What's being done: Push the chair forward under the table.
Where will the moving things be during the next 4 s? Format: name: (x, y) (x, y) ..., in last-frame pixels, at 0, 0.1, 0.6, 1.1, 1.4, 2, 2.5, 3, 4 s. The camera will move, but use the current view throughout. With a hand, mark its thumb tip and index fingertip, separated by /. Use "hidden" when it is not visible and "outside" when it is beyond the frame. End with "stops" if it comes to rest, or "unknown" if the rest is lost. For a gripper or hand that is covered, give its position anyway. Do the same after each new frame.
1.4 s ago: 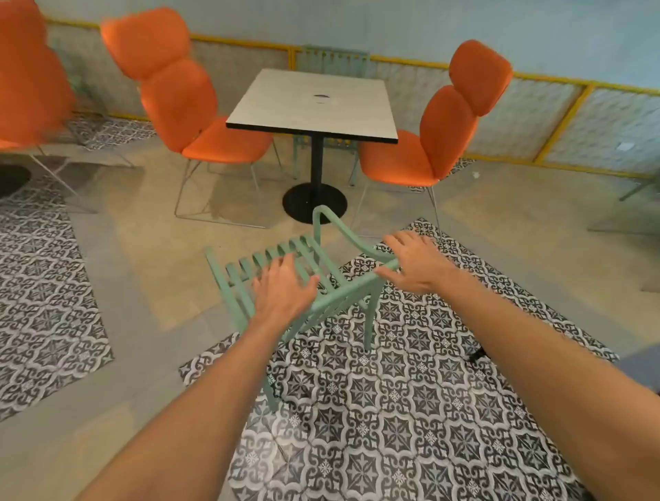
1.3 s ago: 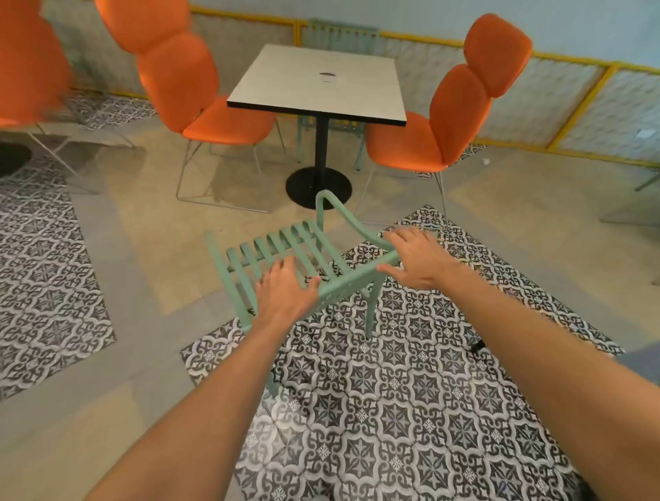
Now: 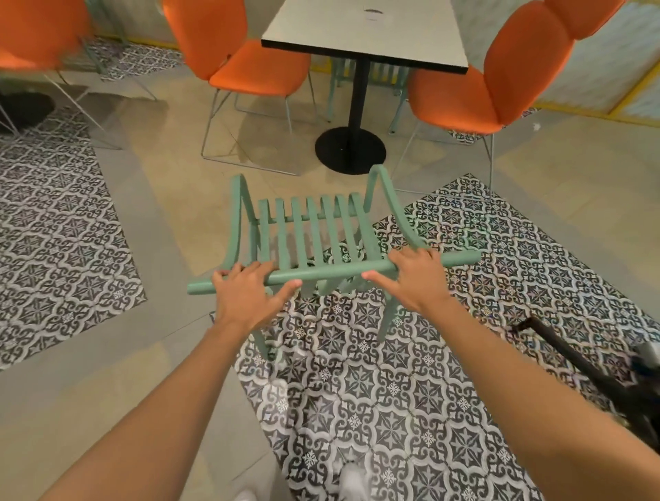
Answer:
light green slatted armchair: (320, 255) (306, 257) (255, 260) (265, 241) (281, 213) (313, 145) (320, 101) (333, 78) (348, 60)
left hand: (298, 278)/(274, 278) (277, 278)/(258, 273) (213, 278)/(204, 269) (225, 257)/(207, 255) (241, 224)/(224, 219) (279, 151)/(263, 152) (298, 104)/(283, 109) (318, 78)/(304, 87) (329, 59)/(315, 67)
right hand: (365, 272)/(388, 266) (347, 275)/(374, 272) (285, 289)/(325, 287) (297, 271)/(337, 269) (310, 238)/(345, 238) (335, 161)/(362, 166) (345, 112)/(371, 123) (360, 86)/(379, 103) (370, 69)/(386, 83)

